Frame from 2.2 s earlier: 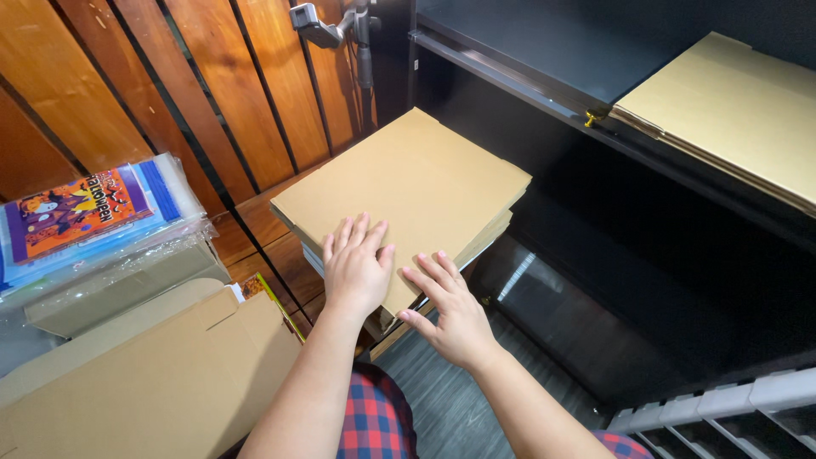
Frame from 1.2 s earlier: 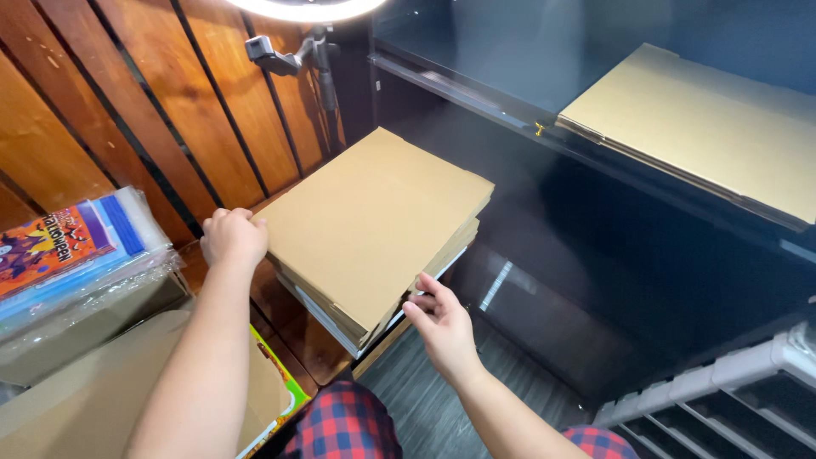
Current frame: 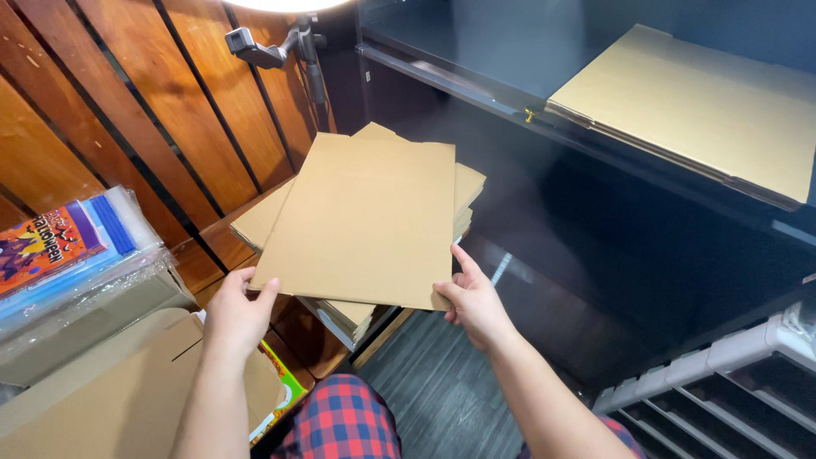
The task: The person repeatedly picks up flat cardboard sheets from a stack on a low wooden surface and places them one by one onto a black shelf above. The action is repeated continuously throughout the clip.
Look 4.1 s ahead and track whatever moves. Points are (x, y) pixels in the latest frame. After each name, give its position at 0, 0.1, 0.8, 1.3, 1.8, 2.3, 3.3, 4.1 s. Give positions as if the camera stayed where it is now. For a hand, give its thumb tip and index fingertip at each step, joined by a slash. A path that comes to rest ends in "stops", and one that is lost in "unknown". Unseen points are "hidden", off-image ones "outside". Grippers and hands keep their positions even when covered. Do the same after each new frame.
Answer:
flat brown cardboard sheet: (366, 217) (365, 217) (368, 215) (367, 215) (366, 215) (365, 208) (689, 100) (706, 103)
left hand: (275, 281)/(253, 275) (279, 285)/(256, 279) (284, 295)/(259, 279) (287, 291)/(266, 275) (287, 290)/(270, 269) (262, 338)/(223, 295) (554, 123)/(531, 105) (540, 115)/(542, 97)
right hand: (437, 285)/(453, 245) (442, 279)/(456, 243) (457, 272)/(464, 250) (456, 275)/(458, 253) (453, 274)/(450, 253) (502, 266)/(491, 238) (797, 199)/(802, 184) (796, 210)/(807, 188)

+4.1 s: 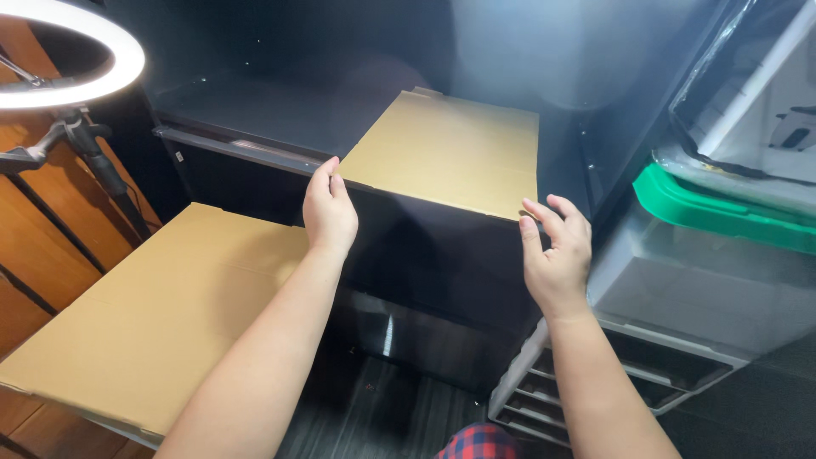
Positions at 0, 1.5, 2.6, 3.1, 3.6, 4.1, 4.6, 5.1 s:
left hand: (335, 176)/(335, 160) (358, 159)/(359, 154) (156, 372)/(160, 364) (166, 421)/(169, 407) (169, 424)/(171, 400) (171, 426)/(171, 395) stops
right hand: (526, 219)/(527, 202) (519, 200)/(521, 191) (350, 347)/(346, 332) (244, 406)/(236, 383) (203, 430)/(194, 394) (212, 434)/(188, 396) (220, 435)/(189, 395) (222, 438)/(191, 396)

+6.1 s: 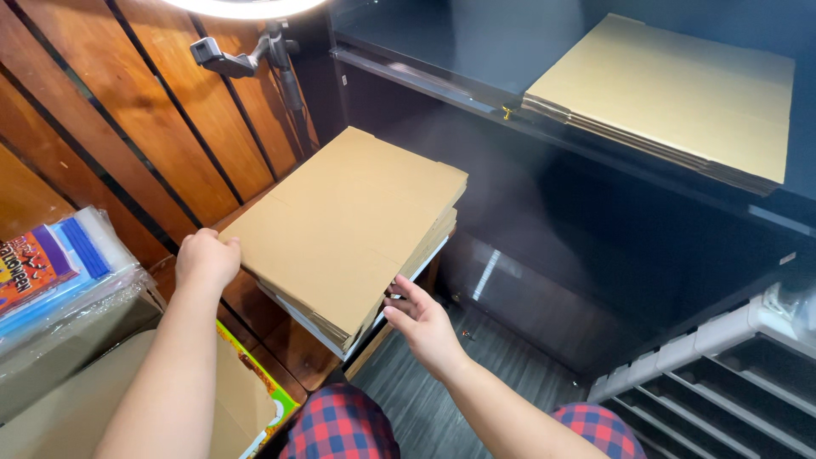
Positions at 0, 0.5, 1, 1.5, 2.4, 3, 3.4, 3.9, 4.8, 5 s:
flat brown cardboard sheet: (344, 221) (353, 221) (360, 223) (356, 232) (352, 232) (353, 233) (353, 233) (355, 213) (646, 83) (662, 88)
left hand: (230, 236)/(212, 235) (258, 264)/(227, 268) (286, 300)/(249, 308) (276, 317)/(252, 305) (285, 317)/(258, 291) (278, 317)/(254, 297) (275, 316)/(260, 293) (254, 331)/(237, 298) (489, 129)/(477, 109) (505, 124)/(494, 106)
right hand: (388, 310)/(395, 276) (405, 298)/(425, 264) (426, 278)/(442, 244) (443, 271)/(451, 250) (445, 267)/(450, 246) (452, 274)/(456, 255) (448, 277)/(441, 263) (488, 257)/(483, 235) (745, 189)/(752, 166) (743, 195)/(759, 171)

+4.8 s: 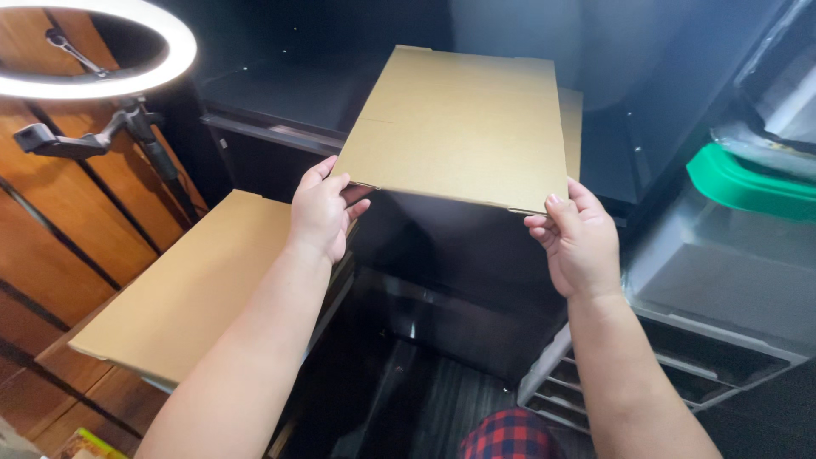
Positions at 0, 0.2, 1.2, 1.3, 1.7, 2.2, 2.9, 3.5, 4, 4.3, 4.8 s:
flat brown cardboard sheet: (462, 126) (477, 128) (489, 136) (490, 136) (496, 129) (497, 124) (497, 121) (495, 131) stops
left hand: (344, 177)/(335, 160) (361, 171)/(352, 155) (366, 159)/(371, 143) (370, 157)/(376, 142) (385, 144)/(389, 136) (393, 139)/(395, 133) (398, 138)/(397, 133) (370, 180)/(363, 167) (219, 350)/(217, 336) (220, 374)/(217, 362) (222, 380)/(222, 367)
right hand: (552, 198)/(555, 180) (554, 202)/(563, 182) (557, 208)/(566, 188) (555, 207)/(564, 189) (555, 194)/(565, 177) (558, 182)/(566, 168) (561, 182)/(569, 169) (564, 186)/(582, 169) (430, 241)/(432, 230) (340, 300)/(339, 290) (271, 357)/(266, 329)

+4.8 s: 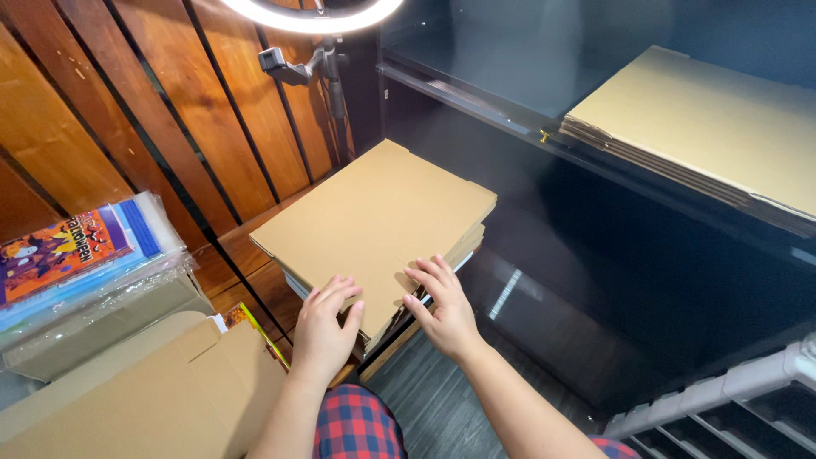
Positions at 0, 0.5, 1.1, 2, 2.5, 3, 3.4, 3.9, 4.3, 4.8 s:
left hand: (362, 303)/(363, 291) (357, 300)/(363, 295) (359, 299)/(363, 293) (360, 301)/(362, 293) (362, 300)/(363, 292) (283, 247)/(270, 238) (271, 243)/(250, 231) (269, 251)/(248, 246) (274, 278)/(250, 278) (276, 304)/(267, 308)
right hand: (405, 298)/(406, 272) (406, 295)/(406, 272) (407, 293)/(407, 274) (407, 293)/(407, 274) (406, 293)/(408, 274) (409, 306)/(422, 275) (408, 309)/(424, 281) (419, 302)/(431, 281) (436, 294)/(447, 272) (461, 280)/(466, 269)

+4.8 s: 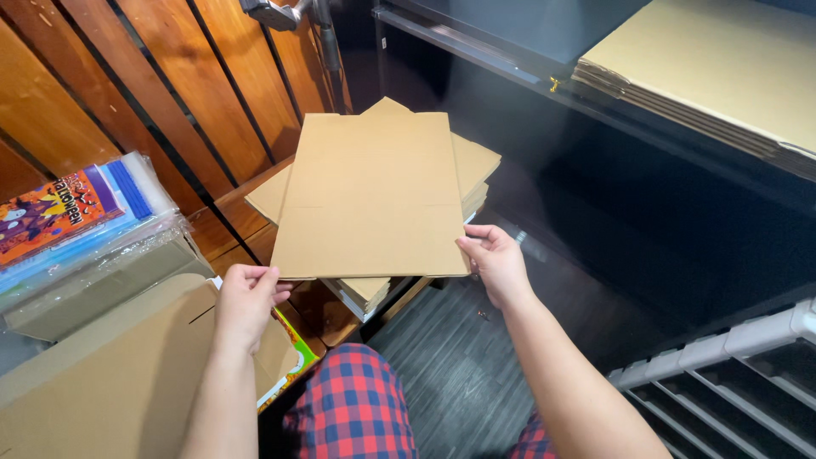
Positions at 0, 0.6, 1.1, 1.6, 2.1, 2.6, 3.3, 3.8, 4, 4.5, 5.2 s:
flat brown cardboard sheet: (374, 191) (367, 195) (367, 196) (368, 195) (368, 198) (368, 190) (545, 85) (704, 80) (731, 77) (735, 81) (761, 61)
left hand: (274, 267)/(265, 271) (285, 280)/(277, 286) (291, 275)/(278, 258) (292, 277)/(280, 258) (290, 276)/(277, 256) (280, 281)/(272, 269) (414, 186)/(389, 153) (543, 106)/(521, 83) (560, 93)/(540, 71) (566, 84)/(547, 69) (585, 62)/(576, 50)
right hand: (463, 242)/(467, 230) (467, 243)/(471, 220) (465, 242)/(470, 221) (465, 242)/(470, 221) (462, 244)/(458, 226) (482, 235)/(479, 215) (684, 184)/(688, 157) (810, 200)/outside outside outside outside

